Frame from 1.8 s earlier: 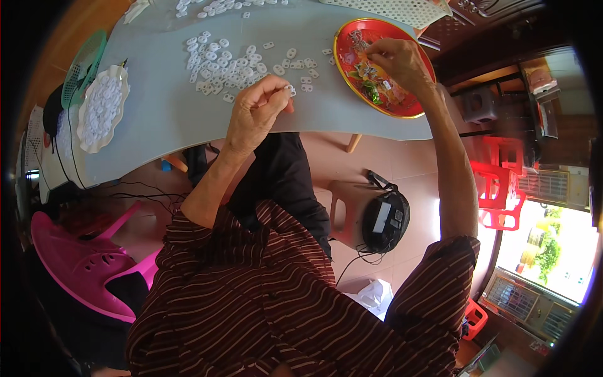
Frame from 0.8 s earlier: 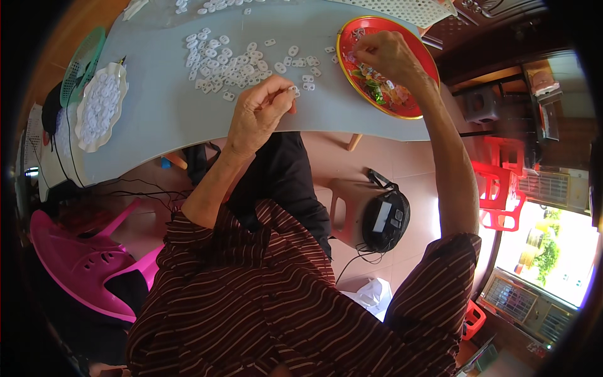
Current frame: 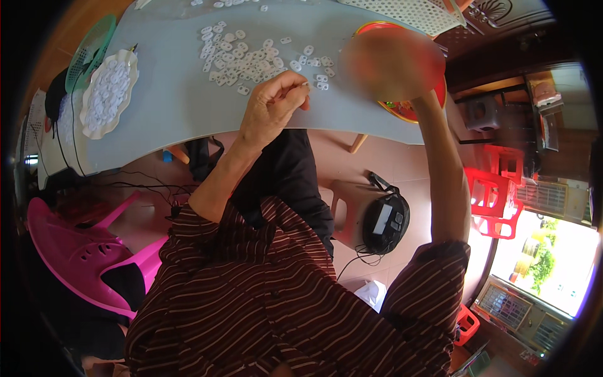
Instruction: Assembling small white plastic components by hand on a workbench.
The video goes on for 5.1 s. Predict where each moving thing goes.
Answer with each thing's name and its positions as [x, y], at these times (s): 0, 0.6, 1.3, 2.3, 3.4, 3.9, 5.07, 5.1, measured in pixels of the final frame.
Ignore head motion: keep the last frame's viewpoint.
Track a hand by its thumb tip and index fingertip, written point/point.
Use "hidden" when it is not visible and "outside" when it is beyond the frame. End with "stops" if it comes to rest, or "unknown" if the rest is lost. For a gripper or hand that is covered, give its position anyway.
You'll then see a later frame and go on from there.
white two-hole plastic base: [306, 85] [311, 90] [313, 91] [318, 94] [322, 88] [317, 86] [334, 79] [332, 78]
white oval plastic cover: [296, 66] [296, 66] [296, 66] [296, 66] [296, 66] hidden [320, 64] [321, 63]
left hand: [306, 88]/[307, 93] [307, 89]/[309, 93] [308, 92]/[309, 94] [315, 100]/[316, 100] [291, 56]/[292, 55] [297, 63]/[294, 58] [315, 70]/[316, 77] [315, 67]/[317, 75]
right hand: [361, 54]/[362, 49] [327, 92]/[326, 80] [322, 94]/[325, 81] [324, 91]/[326, 94] [324, 88]/[324, 88] [316, 90]/[320, 88] [337, 81]/[336, 74] [335, 81]/[336, 75]

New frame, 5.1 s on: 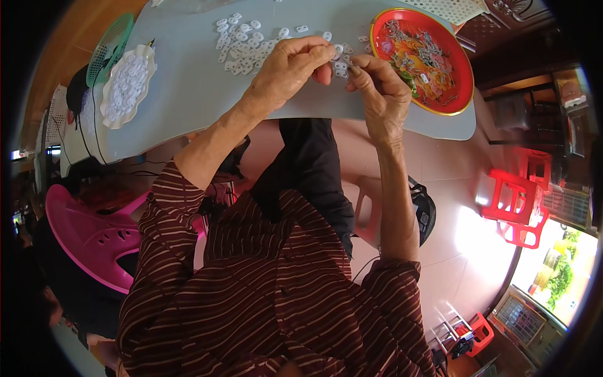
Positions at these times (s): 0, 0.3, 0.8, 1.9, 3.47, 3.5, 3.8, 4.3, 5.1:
white two-hole plastic base: [350, 66] [344, 68] [341, 69] [341, 71] [333, 77] [334, 77] [333, 79] [334, 83] [360, 22]
white oval plastic cover: [337, 51] [341, 54] [342, 62] [345, 65] [333, 77] [334, 76] [333, 78] [333, 82] [360, 20]
left hand: [332, 55]/[335, 64] [336, 52]/[334, 69] [343, 57]/[330, 68] [340, 59]/[334, 66] [327, 68]/[320, 79] [327, 68]/[319, 79] [326, 73]/[324, 82] [324, 75]/[319, 87] [317, 74]/[318, 91]
right hand: [354, 69]/[354, 63] [347, 71]/[352, 56] [346, 72]/[351, 56] [346, 75]/[350, 57] [328, 88]/[336, 73] [328, 89]/[335, 74] [325, 89]/[333, 69] [328, 92]/[335, 80] [370, 24]/[367, 20]

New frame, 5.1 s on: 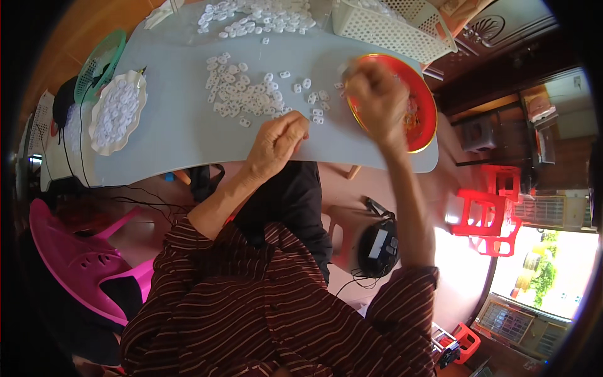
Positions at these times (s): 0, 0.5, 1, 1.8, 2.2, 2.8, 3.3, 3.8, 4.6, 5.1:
white two-hole plastic base: [307, 83] [307, 83] [311, 84] [301, 74] [295, 69] [291, 74] [286, 81] [295, 95] [305, 111] [318, 103]
left hand: [303, 120]/[302, 133] [313, 122]/[309, 137] [317, 124]/[312, 136] [306, 114]/[310, 125] [298, 123]/[299, 134] [268, 143]/[268, 140] [281, 86]/[283, 86] [293, 97]/[292, 92] [292, 100]/[297, 117] [307, 100]/[319, 103]
right hand: [352, 74]/[350, 69] [322, 65]/[318, 64] [320, 83]/[315, 76] [310, 85]/[310, 82] [302, 70]/[300, 65] [295, 67]/[298, 62] [298, 77]/[289, 81] [304, 87]/[301, 88] [305, 109]/[304, 99] [323, 103]/[321, 101]

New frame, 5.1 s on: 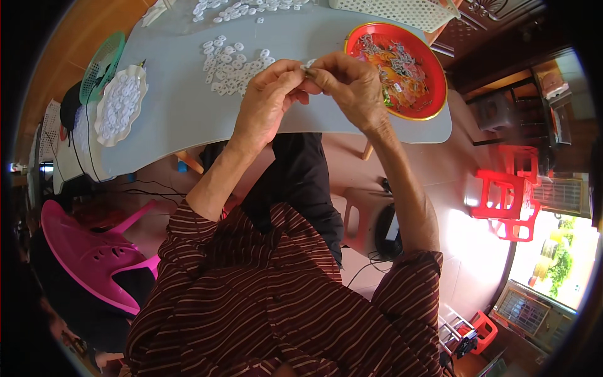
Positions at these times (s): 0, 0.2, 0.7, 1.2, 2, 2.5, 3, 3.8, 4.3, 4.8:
white two-hole plastic base: [305, 71] [303, 75] [309, 96] [309, 101] [310, 102] [311, 102] [313, 102] [311, 102] [309, 98] [306, 90]
small metal pin: hidden hidden hidden hidden hidden hidden hidden hidden [374, 42] [312, 86]
left hand: [296, 71]/[310, 73] [298, 79]/[310, 82] [305, 97]/[307, 103] [307, 102]/[307, 106] [310, 104]/[310, 107] [311, 105]/[310, 109] [311, 106]/[311, 108] [311, 106]/[310, 108] [309, 101]/[309, 106] [303, 92]/[305, 100]
right hand: [314, 74]/[313, 72] [313, 74]/[313, 73] [397, 45]/[395, 43] [402, 49]/[400, 47] [382, 43]/[380, 42] [386, 45]/[383, 43] [388, 48]/[383, 46] [387, 46]/[383, 44] [381, 40]/[377, 37] [316, 87]/[312, 82]

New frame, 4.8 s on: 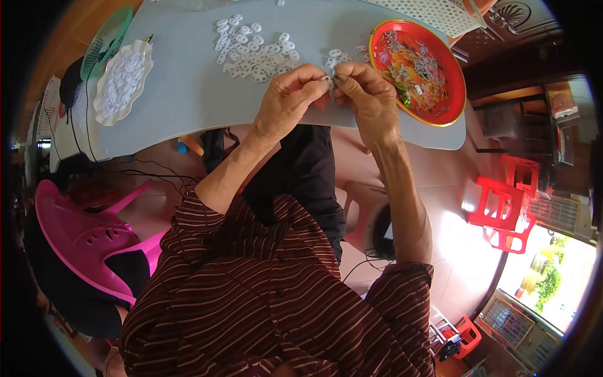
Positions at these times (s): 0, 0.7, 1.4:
right hand: [339, 78]/[334, 73] [341, 75]/[346, 63] [340, 79]/[340, 72]

